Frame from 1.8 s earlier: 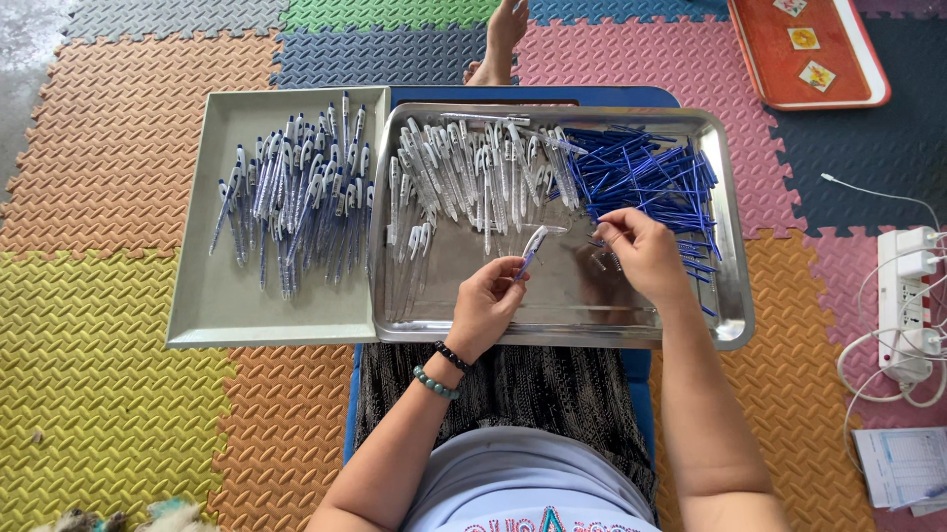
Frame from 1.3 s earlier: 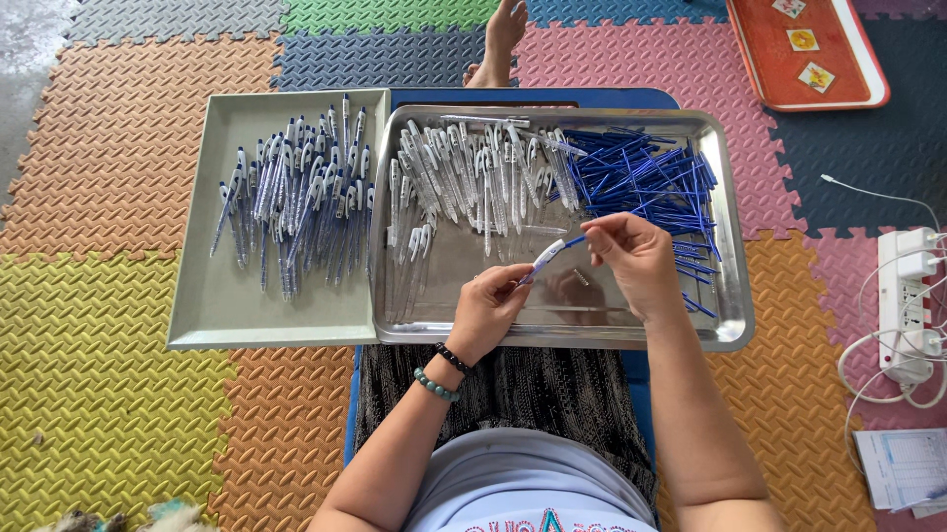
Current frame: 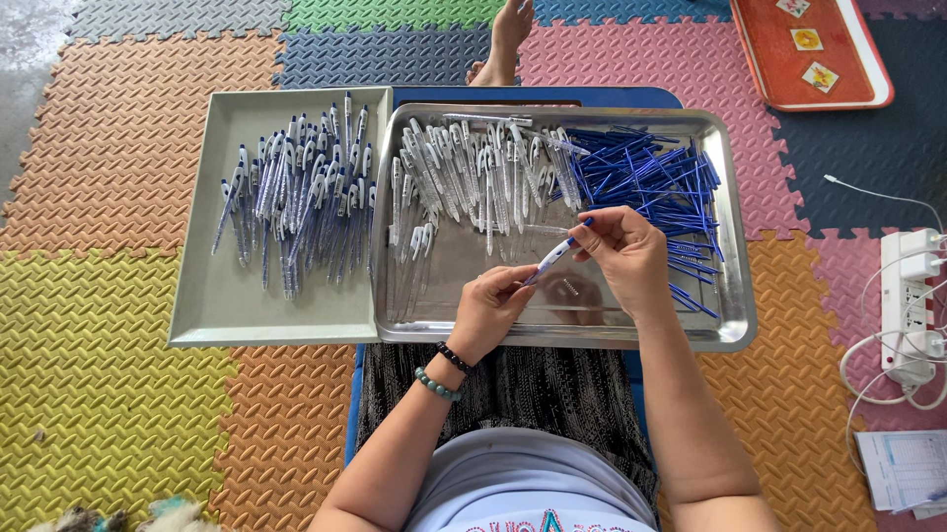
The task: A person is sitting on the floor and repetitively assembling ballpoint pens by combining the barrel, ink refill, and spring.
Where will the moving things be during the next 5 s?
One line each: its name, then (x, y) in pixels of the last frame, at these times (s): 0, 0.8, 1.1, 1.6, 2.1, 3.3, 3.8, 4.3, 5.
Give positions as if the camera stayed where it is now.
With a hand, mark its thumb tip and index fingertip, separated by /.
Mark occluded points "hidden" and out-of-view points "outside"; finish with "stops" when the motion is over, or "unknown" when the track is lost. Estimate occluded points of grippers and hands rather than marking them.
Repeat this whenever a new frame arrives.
clear pen barrel with white clip: (534, 273) (532, 273) (532, 273) (533, 274) (534, 274) (315, 207) hidden hidden hidden
clear pen barrel with white clip: hidden hidden hidden hidden hidden hidden hidden (419, 255) (520, 268)
left hand: (529, 290)/(535, 267) (529, 287)/(536, 265) (528, 287)/(534, 265) (527, 288)/(534, 267) (528, 288)/(533, 266) (354, 226)/(334, 206) (436, 249)/(416, 239) (430, 244)/(415, 242) (528, 268)/(525, 241)
right hand: (576, 227)/(582, 216) (577, 224)/(574, 219) (571, 232)/(565, 228) (566, 238)/(562, 238) (569, 235)/(565, 236) unknown

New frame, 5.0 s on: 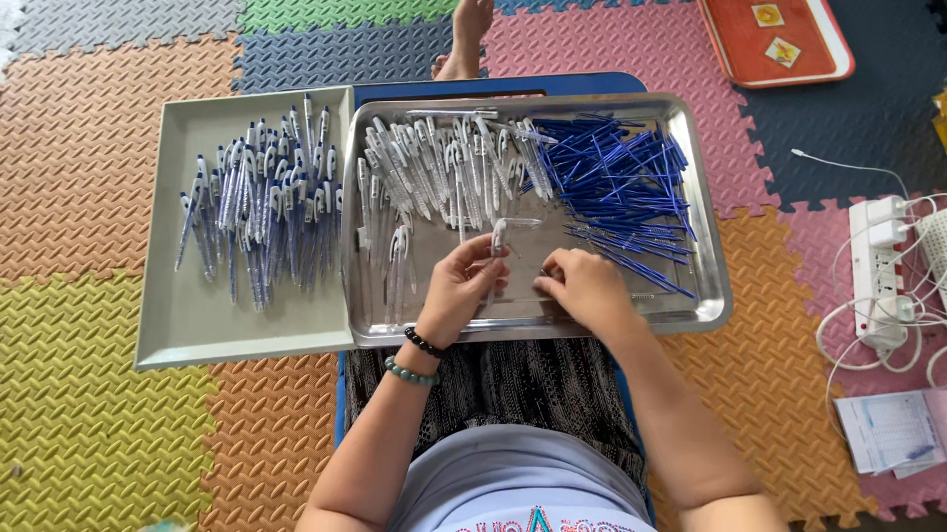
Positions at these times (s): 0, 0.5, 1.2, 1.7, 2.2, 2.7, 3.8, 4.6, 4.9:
small metal spring: (543, 270) (538, 267) (558, 253) (540, 242) (535, 242) hidden hidden hidden hidden
blue ink refill: hidden hidden hidden hidden hidden (645, 246) (589, 255) (554, 272) (551, 286)
left hand: (501, 262)/(497, 235) (505, 273)/(506, 253) (511, 275)/(509, 257) (514, 280)/(511, 262) (516, 282)/(513, 262) (513, 278)/(510, 259) (509, 277)/(507, 268) (514, 277)/(510, 263) (510, 276)/(505, 272)
right hand: (545, 280)/(549, 271) (533, 273)/(539, 255) (555, 252)/(560, 249) (542, 233)/(551, 231) (539, 239)/(541, 238) (631, 237)/(637, 237) (578, 258)/(584, 255) (551, 284)/(551, 271) (543, 293)/(548, 276)

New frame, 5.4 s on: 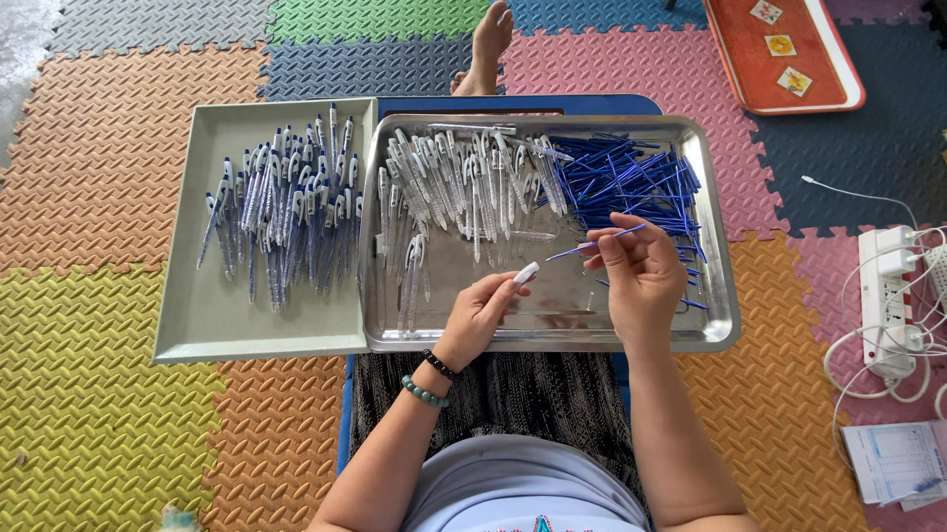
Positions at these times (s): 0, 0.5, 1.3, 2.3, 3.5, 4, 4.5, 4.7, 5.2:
blue ink refill: (595, 242) (579, 248) (513, 288) (504, 283) hidden hidden hidden hidden hidden
short blue pen plunger: hidden hidden hidden (637, 248) (560, 262) (550, 267) (557, 246) (556, 246) (548, 248)
right hand: (606, 238)/(615, 221) (587, 241)/(593, 223) (541, 255)/(539, 245) (632, 247)/(636, 242) (579, 249)/(579, 249) (562, 252)/(564, 249) (553, 243)/(560, 232) (554, 244)/(557, 231) (550, 245)/(547, 239)

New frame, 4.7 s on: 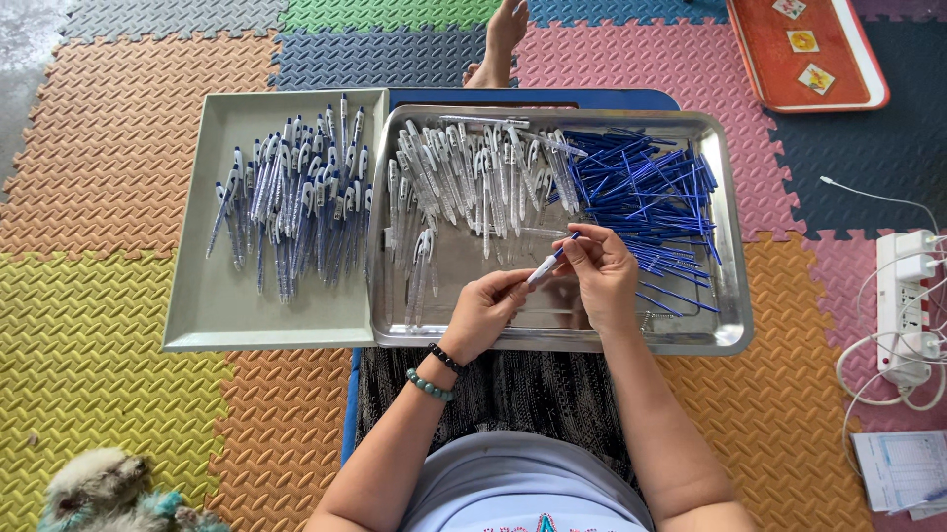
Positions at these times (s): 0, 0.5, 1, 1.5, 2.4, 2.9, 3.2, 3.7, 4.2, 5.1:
clear pen barrel with white clip: (528, 282) (524, 281) (523, 281) (522, 281) (515, 260) (304, 219) hidden hidden hidden hidden
clear pen barrel with white clip: hidden hidden hidden hidden (417, 270) (417, 270) (417, 270) (425, 263) (527, 274) (529, 280)
small metal spring: hidden hidden hidden hidden hidden hidden (536, 259) (550, 249) (579, 240) (566, 255)
left hand: (525, 286)/(533, 274) (522, 282)/(532, 272) (520, 281)/(529, 272) (519, 282)/(529, 274) (513, 279)/(513, 249) (326, 235)/(311, 204) (330, 226)/(300, 191) (432, 277)/(424, 269) (521, 283)/(531, 264) (524, 287)/(535, 271)
right hand: (565, 241)/(569, 228) (561, 243)/(558, 236) (557, 244)/(548, 246) (552, 246)/(543, 252) (572, 236)/(568, 222) (562, 241)/(562, 235) (533, 266)/(541, 255) (548, 255)/(554, 251) (591, 232)/(577, 240) (574, 240)/(566, 248)

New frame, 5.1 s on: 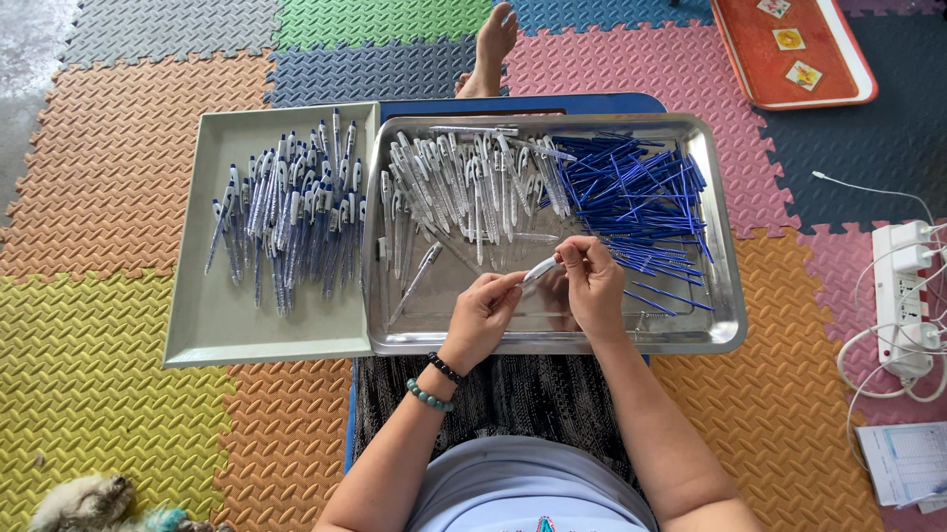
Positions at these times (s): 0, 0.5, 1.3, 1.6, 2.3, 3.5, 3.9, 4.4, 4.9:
blue ink refill: (648, 303) (648, 303) (604, 282) (555, 304) (558, 270) (523, 267) (513, 285) stops
right hand: (565, 242)/(558, 250) (534, 272)/(537, 238) (586, 284)/(592, 281) (532, 305)/(536, 300) (589, 246)/(589, 234) (547, 225)/(552, 222) (538, 238)/(537, 237) (632, 225)/(636, 224) (638, 247)/(642, 240)

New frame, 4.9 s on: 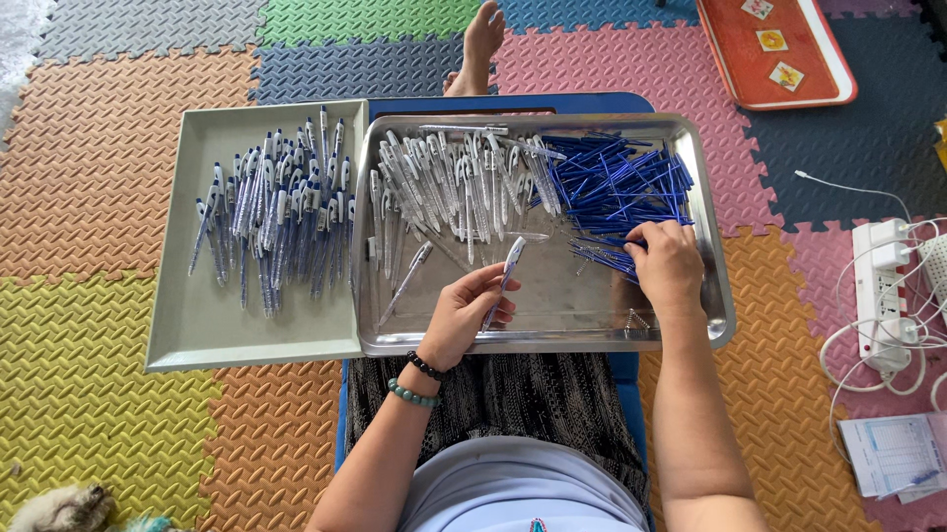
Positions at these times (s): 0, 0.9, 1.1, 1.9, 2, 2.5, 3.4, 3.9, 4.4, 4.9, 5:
short blue pen plunger: (635, 244) (521, 271) (515, 266) (546, 239) (546, 239) (540, 241) (535, 254) hidden hidden hidden hidden
left hand: (500, 290)/(509, 264) (503, 285)/(502, 282) (499, 280)/(502, 278) (502, 285)/(511, 276) stops
right hand: (628, 247)/(632, 239) (512, 277)/(517, 265) (521, 261)/(518, 259) (547, 232)/(555, 224) (544, 233)/(554, 225) (532, 239)/(539, 232) (536, 241)/(539, 247) (531, 247)/(535, 253) (532, 249)/(533, 252) (529, 252)/(533, 259) (529, 252)/(534, 261)

